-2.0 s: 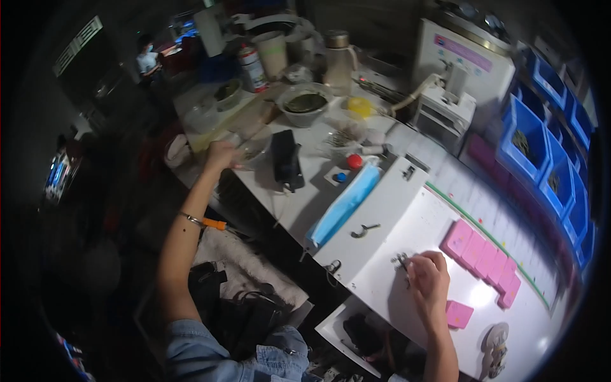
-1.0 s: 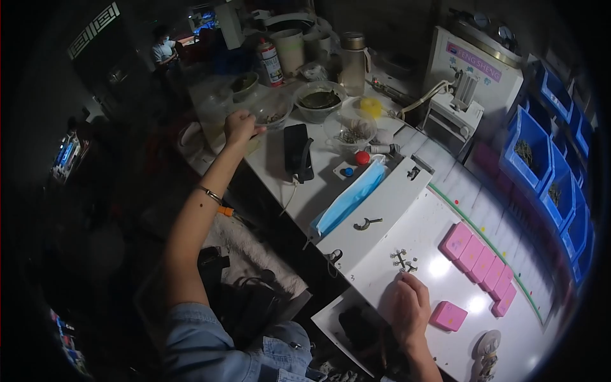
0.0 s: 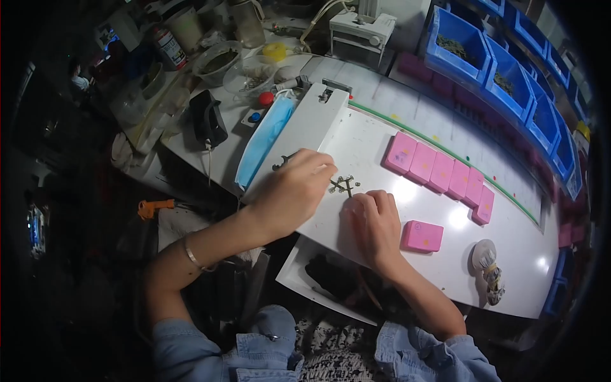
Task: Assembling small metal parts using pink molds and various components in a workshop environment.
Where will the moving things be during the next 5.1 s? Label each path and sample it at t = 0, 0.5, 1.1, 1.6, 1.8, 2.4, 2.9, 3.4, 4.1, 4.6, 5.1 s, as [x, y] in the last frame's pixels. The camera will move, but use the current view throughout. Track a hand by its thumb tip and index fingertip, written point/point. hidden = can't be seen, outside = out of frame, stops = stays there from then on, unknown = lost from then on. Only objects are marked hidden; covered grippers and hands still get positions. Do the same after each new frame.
bunch of small olive branched parts: [344, 185] [350, 189] [346, 206] [322, 195] [336, 182] [336, 185] [336, 188] [388, 201] [491, 196] [500, 197] [503, 202]
tiny olive ring pieces: hidden hidden hidden hidden hidden hidden hidden hidden [489, 220] [498, 222] [508, 224]
left hand: [320, 180]/[335, 164] [328, 195]/[342, 180] [331, 196]/[346, 197] [337, 189]/[335, 182] [342, 180]/[336, 170] [316, 176]/[313, 175] [339, 185]/[339, 180] [409, 193]/[408, 186] [492, 172]/[497, 178] [499, 211]/[494, 171] [503, 213]/[493, 178]
right hand: [356, 211]/[358, 198] [357, 197]/[362, 193] [367, 208]/[377, 204] [358, 189]/[364, 182] [363, 190]/[367, 182] [331, 179]/[335, 174] [350, 189]/[356, 184] [415, 188]/[407, 189] [495, 198]/[488, 206] [506, 210]/[496, 211] [515, 216]/[505, 216]

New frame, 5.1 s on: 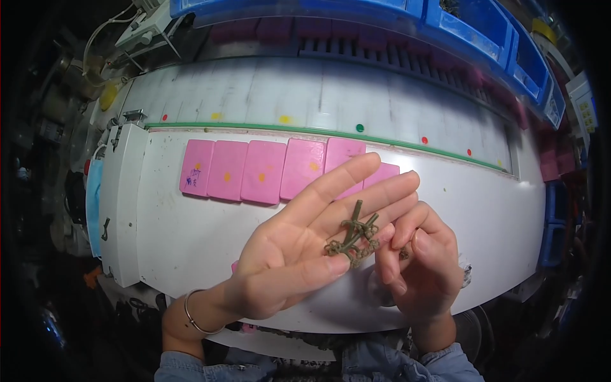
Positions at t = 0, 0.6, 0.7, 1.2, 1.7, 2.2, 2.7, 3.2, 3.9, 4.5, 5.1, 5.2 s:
bunch of small olive branched parts: [354, 237] [349, 228] [348, 229] [342, 223] [344, 225] [345, 226] [346, 242] [341, 240] [336, 237] [89, 199] hidden hidden
left hand: [354, 265]/[358, 156] [344, 253]/[354, 155] [346, 254]/[354, 152] [338, 247]/[345, 160] unknown
right hand: [424, 233]/[397, 236] [451, 214]/[403, 226] [459, 211]/[407, 218] [506, 212]/[402, 161] [515, 224]/[405, 160] [415, 265]/[410, 158] [403, 262]/[395, 160] [432, 265]/[339, 232] [482, 236]/[390, 205] [297, 327]/[284, 292] [262, 316]/[241, 308] [265, 314]/[245, 307]

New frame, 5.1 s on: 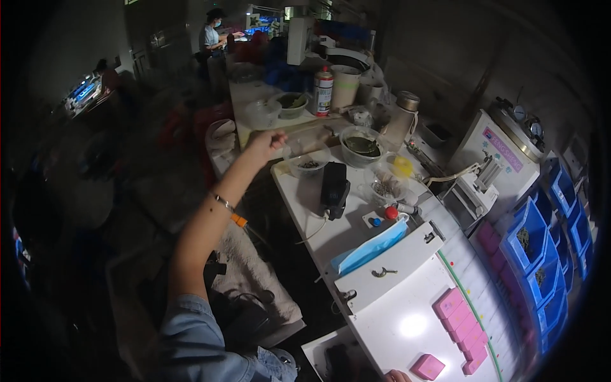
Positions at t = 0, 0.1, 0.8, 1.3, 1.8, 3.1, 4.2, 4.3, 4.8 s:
pink mold with blue cavity: [428, 367] [428, 367] [428, 367] [428, 367] [428, 367] outside outside outside outside
left hand: [278, 132]/[282, 134] [255, 115]/[258, 117] [271, 97]/[267, 96] [269, 121]/[271, 113] [391, 169]/[406, 164] outside outside outside outside

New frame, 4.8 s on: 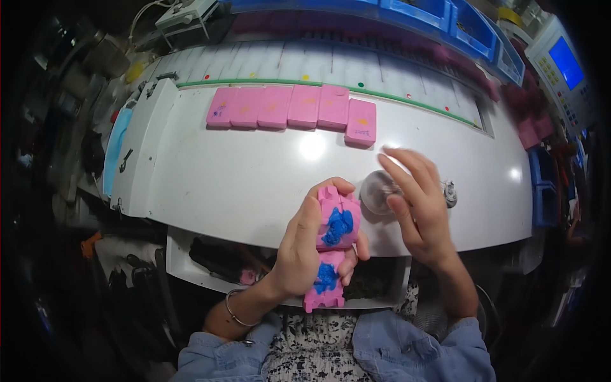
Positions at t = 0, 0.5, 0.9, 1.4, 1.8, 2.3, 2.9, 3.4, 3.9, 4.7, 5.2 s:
pink mold with blue cavity: [332, 248] [335, 225] [345, 240] [342, 227] [347, 224] [350, 223] [352, 186] [346, 188] [362, 221] [391, 216] [356, 195]
gray tied cloth powder pouch: [390, 192] [383, 199] [357, 202] [389, 197] [369, 208] [395, 197] [357, 233] [353, 228] [387, 223] stops
left hand: [306, 194]/[352, 191] [306, 176]/[333, 167] [319, 175]/[341, 165] [320, 180]/[351, 175] [327, 184]/[352, 163] [329, 182]/[353, 168] [315, 184]/[325, 151] [329, 184]/[326, 152] [321, 193]/[361, 189] [359, 225]/[353, 196] [324, 171]/[351, 190]
right hand: [393, 198]/[380, 166] [391, 227]/[385, 194] [385, 228]/[379, 196] [400, 233]/[402, 192] [388, 233]/[378, 209] [385, 241]/[382, 203] [387, 259]/[375, 224] [382, 256]/[359, 221] [381, 249]/[380, 228] [377, 235]/[378, 194] [404, 184]/[405, 152]

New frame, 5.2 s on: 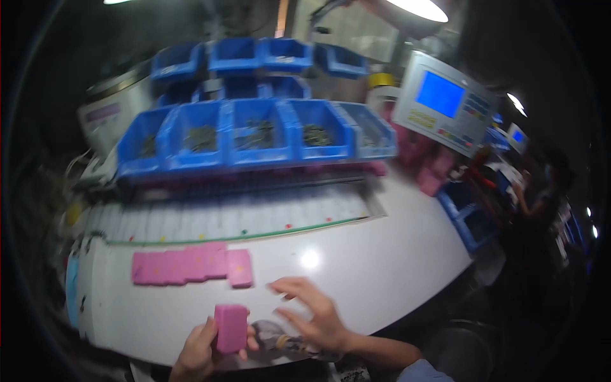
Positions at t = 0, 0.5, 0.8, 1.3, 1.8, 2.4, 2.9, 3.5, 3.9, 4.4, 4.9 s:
pink mold with blue cavity: [231, 328] [107, 209] [118, 196] [119, 198] [118, 199] hidden hidden hidden hidden hidden hidden
row of pink molds: hidden hidden hidden hidden hidden hidden hidden [352, 178] [372, 214] [387, 245] [379, 251]
left hand: [217, 312]/[248, 318] [117, 209]/[112, 203] [126, 195]/[120, 200] [125, 201]/[120, 198] [168, 215]/[166, 205] [297, 188]/[290, 166] [277, 188]/[274, 168] [334, 185]/[329, 163] [364, 232]/[352, 203] [367, 262]/[354, 232] [271, 259]/[272, 252]
right hand: [285, 307]/[276, 285] [293, 277]/[285, 277] [295, 276]/[288, 278] [295, 278]/[288, 279] [292, 274]/[286, 271] [393, 186]/[398, 178] [386, 162]/[384, 160] [380, 170]/[390, 163] [412, 204]/[416, 197] [425, 231]/[430, 224] [409, 247]/[412, 238]

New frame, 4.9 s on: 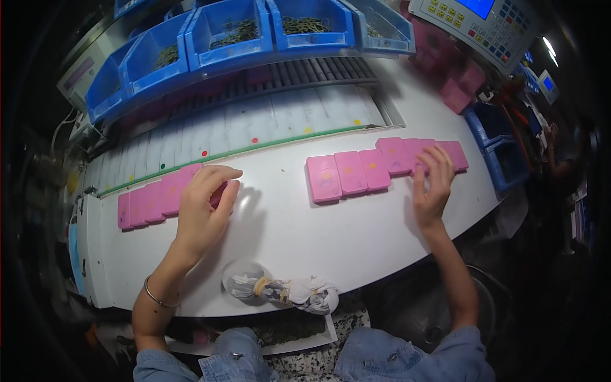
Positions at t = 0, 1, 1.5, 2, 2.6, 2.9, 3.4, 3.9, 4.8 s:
pink rectangular mold: hidden hidden hidden [255, 99] [233, 114] [261, 84] hidden hidden [194, 132]
left hand: [236, 185]/[239, 176] [248, 227]/[240, 238] [263, 238]/[249, 251] [267, 243]/[255, 252] [267, 242]/[257, 250] [273, 243]/[264, 250] [272, 240]/[269, 246] [272, 237]/[271, 239] [266, 234]/[266, 234]
right hand: [420, 167]/[424, 155] [220, 91]/[222, 71] [241, 77]/[247, 58] [248, 101]/[248, 84] [232, 124]/[226, 99] [254, 82]/[251, 68] [282, 75]/[282, 64] [285, 77]/[283, 64] [202, 118]/[194, 112]

